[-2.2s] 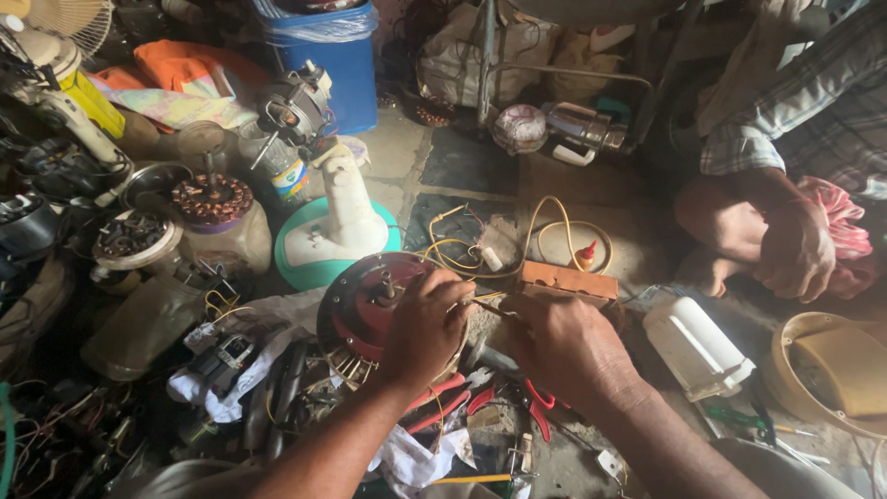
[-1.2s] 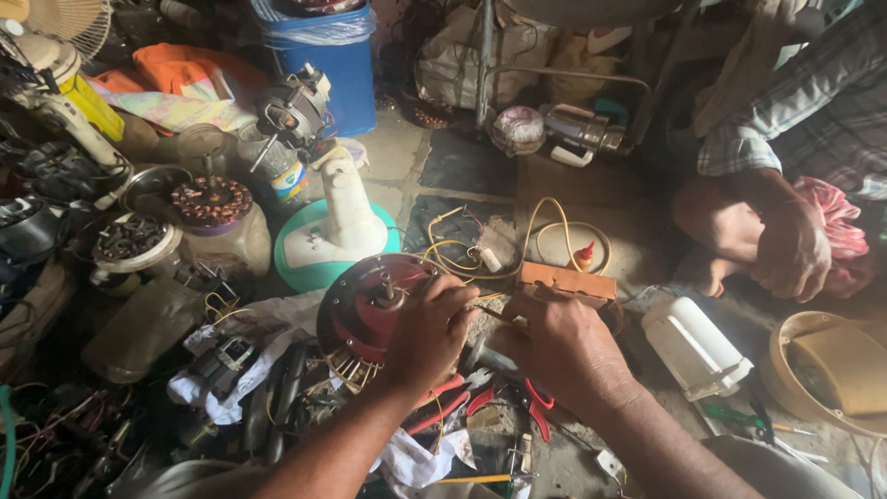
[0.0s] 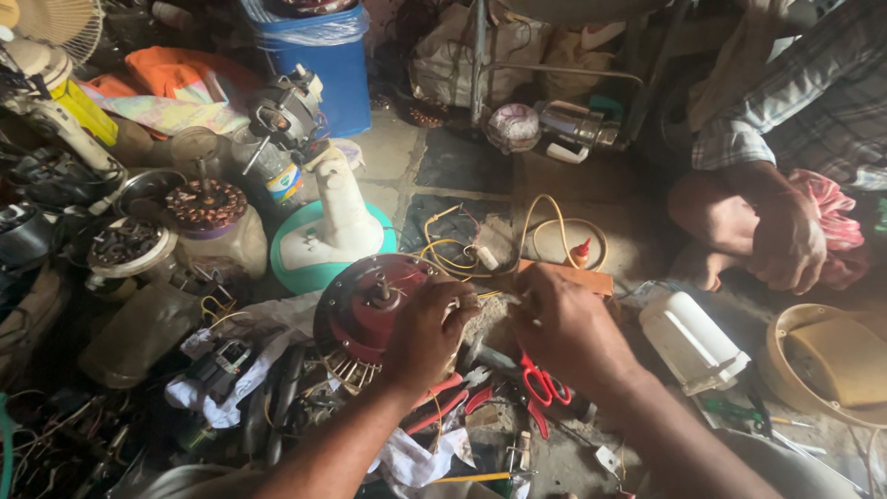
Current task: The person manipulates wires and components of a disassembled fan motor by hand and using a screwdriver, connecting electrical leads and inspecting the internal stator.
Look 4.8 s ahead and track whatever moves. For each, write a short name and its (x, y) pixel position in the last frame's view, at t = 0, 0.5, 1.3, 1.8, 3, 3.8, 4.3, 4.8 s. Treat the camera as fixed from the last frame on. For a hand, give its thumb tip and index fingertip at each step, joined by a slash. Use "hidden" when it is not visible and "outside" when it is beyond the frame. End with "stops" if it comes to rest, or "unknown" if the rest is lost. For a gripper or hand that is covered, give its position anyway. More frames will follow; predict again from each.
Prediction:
yellow-handled screwdriver: (516, 301) (486, 302) (496, 301) (514, 267) (484, 327) (486, 325) (486, 324) (498, 321)
left hand: (476, 310)/(467, 290) (481, 309)/(472, 296) (478, 307)/(474, 292) (480, 306)/(478, 292) (464, 295)/(464, 270) (466, 301)/(468, 278) stops
right hand: (515, 311)/(520, 291) (493, 318)/(487, 296) (494, 314)/(491, 290) (509, 292)/(521, 290) (475, 353)/(490, 352) (483, 353)/(496, 348) (483, 358)/(495, 353) (502, 339)/(515, 331)

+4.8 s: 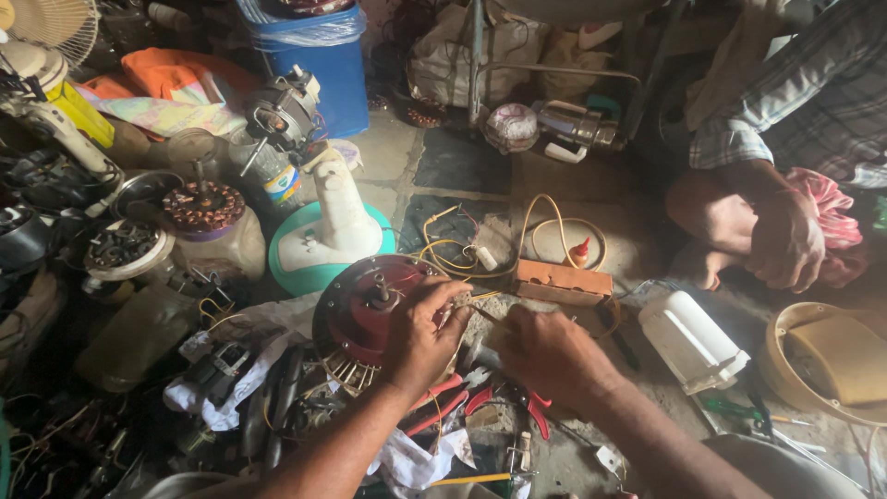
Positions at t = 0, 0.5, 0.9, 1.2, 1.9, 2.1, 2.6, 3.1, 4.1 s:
yellow-handled screwdriver: (498, 323) (528, 283) (535, 309) (539, 311) (534, 286) (517, 287) (489, 311) (495, 291) (528, 266)
small wire terminal connector: (453, 305) (452, 311) (466, 306) (467, 308) (466, 316) (464, 317) (466, 320) (469, 314) (460, 310)
left hand: (465, 308)/(466, 286) (474, 312)/(473, 294) (485, 312)/(475, 286) (485, 311)/(477, 289) (480, 317)/(478, 293) (481, 317)/(481, 295) (486, 322)/(486, 305) (478, 319)/(479, 296) (481, 313)/(475, 290)
right hand: (502, 341)/(515, 333) (522, 315)/(535, 307) (511, 326)/(505, 324) (510, 326)/(511, 325) (507, 309)/(502, 304) (502, 320)/(500, 309) (491, 332)/(489, 304) (498, 320)/(499, 306) (546, 271)/(550, 237)

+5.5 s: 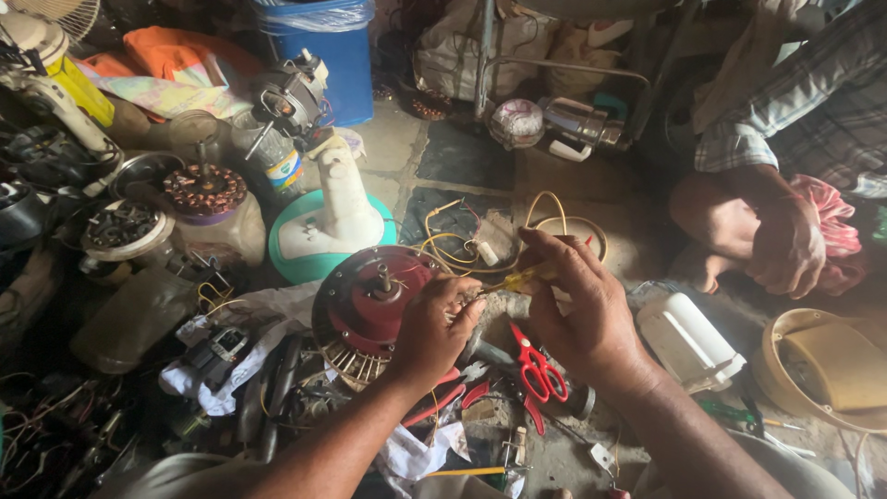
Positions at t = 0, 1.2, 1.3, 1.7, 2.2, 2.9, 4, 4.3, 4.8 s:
right hand: (544, 286)/(529, 232) (540, 285)/(522, 233) (539, 286)/(523, 234) (547, 279)/(533, 227) (517, 284)/(531, 230) (524, 277)/(541, 232) (520, 283)/(547, 220) (518, 285)/(533, 225) (516, 282)/(534, 225)

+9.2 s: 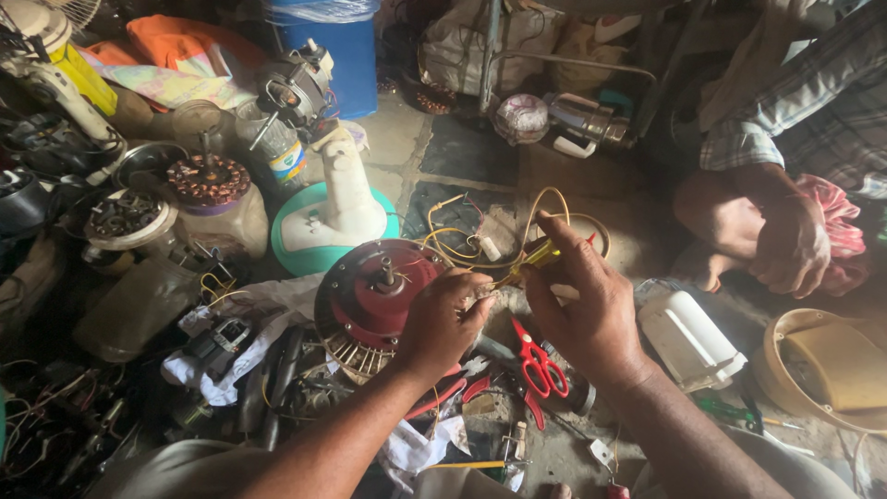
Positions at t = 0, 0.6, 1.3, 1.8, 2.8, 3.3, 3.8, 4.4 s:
yellow-handled screwdriver: (529, 262) (526, 265) (524, 268) (521, 269) (523, 269) (527, 270) (557, 299) hidden
left hand: (489, 299)/(487, 282) (490, 302)/(489, 284) (490, 301)/(488, 284) (492, 303)/(491, 284) (489, 303)/(488, 287) (492, 302)/(490, 286) (485, 301)/(485, 281) (473, 264)/(461, 242)
right hand: (531, 274)/(546, 217) (523, 278)/(534, 214) (519, 282)/(527, 220) (526, 280)/(528, 220) (530, 276)/(532, 224) (535, 273)/(537, 217) (573, 255)/(580, 214) (577, 440)/(537, 411)

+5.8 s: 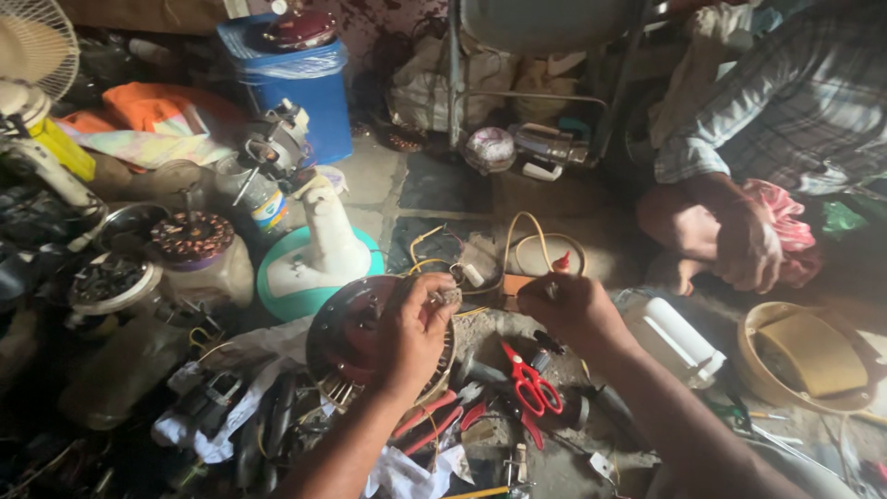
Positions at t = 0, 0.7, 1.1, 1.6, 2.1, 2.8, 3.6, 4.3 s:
yellow-handled screwdriver: (552, 290) (500, 299) (502, 296) (509, 300) (510, 298) (514, 275) (504, 291) (507, 289)
small wire terminal connector: (446, 298) (442, 309) (450, 315) (460, 313) (447, 320) stops
left hand: (453, 304)/(448, 286) (453, 315)/(446, 299) (454, 321)/(455, 303) (460, 320)/(461, 304) (468, 318)/(459, 301) (468, 325)/(465, 304) stops
right hand: (526, 303)/(526, 297) (470, 314)/(464, 306) (480, 314)/(476, 306) (478, 311)/(475, 311) (483, 310)/(478, 304) (517, 285)/(528, 231) (506, 306)/(506, 248) (504, 302)/(509, 247)

